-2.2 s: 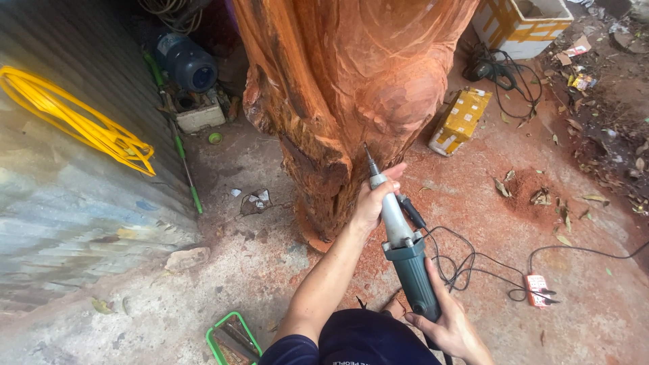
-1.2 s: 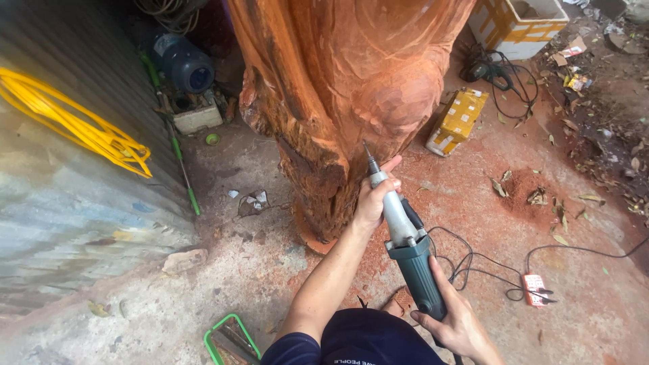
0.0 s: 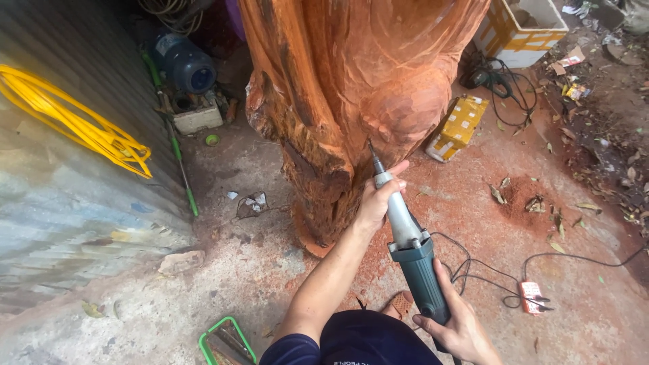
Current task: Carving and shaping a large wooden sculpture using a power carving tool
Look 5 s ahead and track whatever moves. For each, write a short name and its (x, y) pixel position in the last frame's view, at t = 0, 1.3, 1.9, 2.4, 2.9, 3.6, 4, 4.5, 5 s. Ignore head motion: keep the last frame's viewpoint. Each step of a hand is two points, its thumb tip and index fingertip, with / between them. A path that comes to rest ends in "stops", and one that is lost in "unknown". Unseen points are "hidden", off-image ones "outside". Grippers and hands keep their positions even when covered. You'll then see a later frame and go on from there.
green and silver power carving tool: (411, 247) (416, 250) (419, 251) (425, 249) (428, 246) stops
right hand: (416, 319)/(437, 261) (428, 323)/(442, 261) (434, 324)/(445, 262) (446, 321)/(451, 257) (451, 317)/(455, 253) stops

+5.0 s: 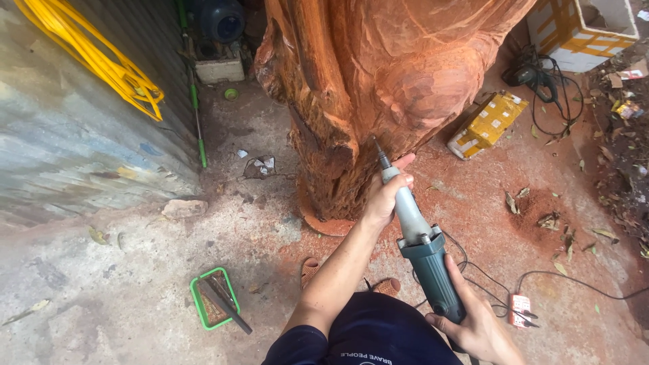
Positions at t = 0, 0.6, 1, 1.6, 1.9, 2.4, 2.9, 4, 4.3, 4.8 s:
left hand: (410, 178)/(413, 157) (409, 179)/(413, 157) (407, 180)/(412, 158) (407, 180)/(411, 156) (409, 179)/(412, 156) (409, 178)/(412, 155) (413, 178)/(416, 154) (415, 174)/(419, 150) (413, 174)/(420, 150) (418, 168)/(423, 149)

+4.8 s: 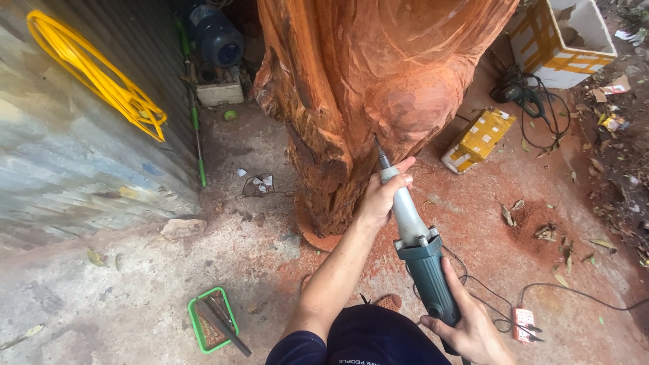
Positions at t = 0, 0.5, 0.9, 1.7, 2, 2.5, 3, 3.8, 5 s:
green and silver power carving tool: (418, 244) (414, 243) (416, 245) (412, 245) (412, 246) (404, 245) (387, 250) (388, 253) (413, 252)
left hand: (409, 177)/(414, 160) (404, 178)/(414, 159) (409, 178)/(415, 160) (407, 177)/(414, 158) (402, 181)/(413, 158) (402, 176)/(409, 162) (392, 184)/(402, 168) (392, 190)/(401, 170) (414, 186)/(409, 162)
right hand: (423, 321)/(445, 258) (417, 319)/(441, 256) (418, 321)/(441, 259) (413, 323)/(439, 262) (416, 324)/(438, 264) (399, 322)/(429, 260) (374, 321)/(409, 266) (383, 326)/(411, 266) (415, 324)/(436, 261)

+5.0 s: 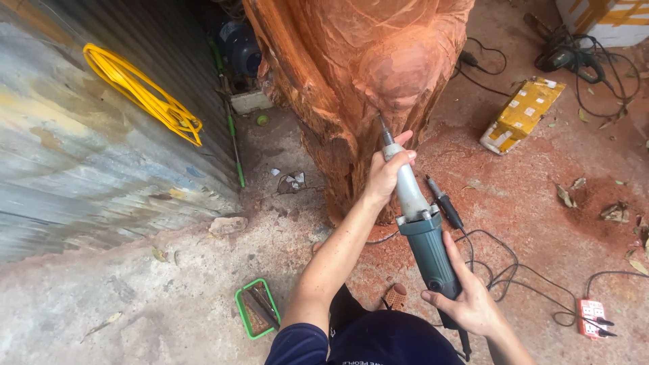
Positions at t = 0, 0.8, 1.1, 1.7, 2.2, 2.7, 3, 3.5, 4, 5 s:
green and silver power carving tool: (420, 222) (429, 223) (422, 226) (411, 211) (404, 196) (402, 194) (404, 198) (406, 197) (406, 240) (320, 194)
left hand: (414, 154)/(412, 133) (415, 157)/(414, 132) (403, 162)/(420, 144) (398, 144)/(400, 153) (390, 137)/(388, 137) (386, 138)/(381, 141) (390, 141)/(389, 142) (392, 140)/(387, 142) (409, 184)/(407, 180) (346, 144)/(339, 145)
right hand: (425, 294)/(446, 231) (440, 298)/(456, 231) (441, 302)/(450, 235) (439, 288)/(453, 244) (436, 273)/(446, 231) (433, 272)/(443, 229) (434, 275)/(445, 232) (434, 275)/(445, 231) (418, 313)/(440, 272) (292, 260)/(305, 247)

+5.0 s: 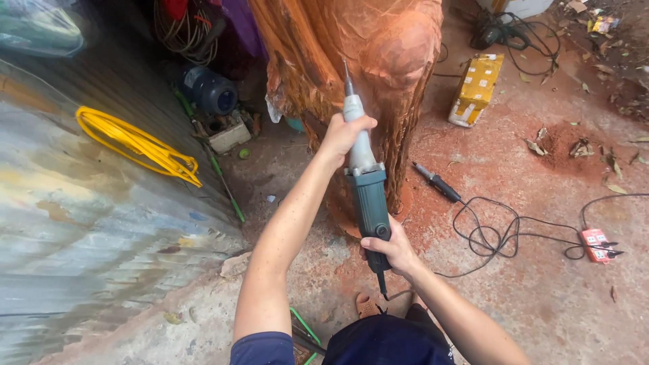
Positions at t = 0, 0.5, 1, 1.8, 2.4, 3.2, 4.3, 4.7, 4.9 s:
green and silver power carving tool: (366, 174) (364, 173) (364, 175) (366, 174) (369, 176) (354, 179) stops
left hand: (378, 123)/(369, 129) (376, 125)/(367, 124) (380, 130)/(369, 127) (380, 129)/(372, 127) (381, 130)/(372, 130) (370, 134)/(365, 132) (371, 138)/(365, 131) (368, 133)/(367, 121) (368, 141)/(363, 131)
right hand: (359, 242)/(365, 228) (355, 239)/(362, 225) (354, 241)/(359, 231) (356, 240)/(363, 227) (366, 236)/(372, 222) (330, 239)/(339, 225) (323, 237)/(331, 223) (332, 236)/(341, 221) (326, 239)/(335, 226)

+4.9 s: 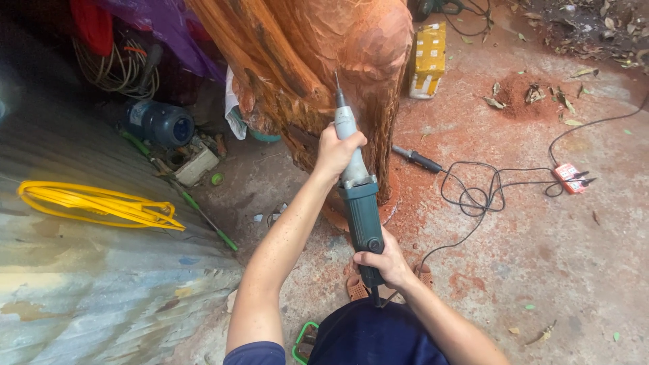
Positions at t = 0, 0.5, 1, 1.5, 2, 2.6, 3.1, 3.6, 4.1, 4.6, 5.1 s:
green and silver power carving tool: (359, 188) (360, 185) (361, 187) (366, 226) (335, 236) (341, 235) (362, 192) (356, 188) (358, 187) (358, 188) (353, 190)
left hand: (367, 142)/(357, 133) (369, 137)/(356, 132) (370, 141)/(355, 132) (373, 179)/(377, 155) (323, 190)/(329, 176) (332, 191)/(339, 178) (375, 131)/(371, 135) (367, 134)/(359, 134) (368, 135)/(360, 135) (373, 137)/(364, 137) (366, 136)/(360, 139)
right hand: (353, 256)/(358, 240) (354, 256)/(358, 240) (354, 258)/(357, 242) (374, 291)/(371, 264) (476, 329)/(473, 287) (478, 265)/(492, 216) (363, 264)/(359, 242) (355, 257)/(354, 240) (356, 256)/(355, 240) (356, 254)/(357, 240) (350, 256)/(353, 240)

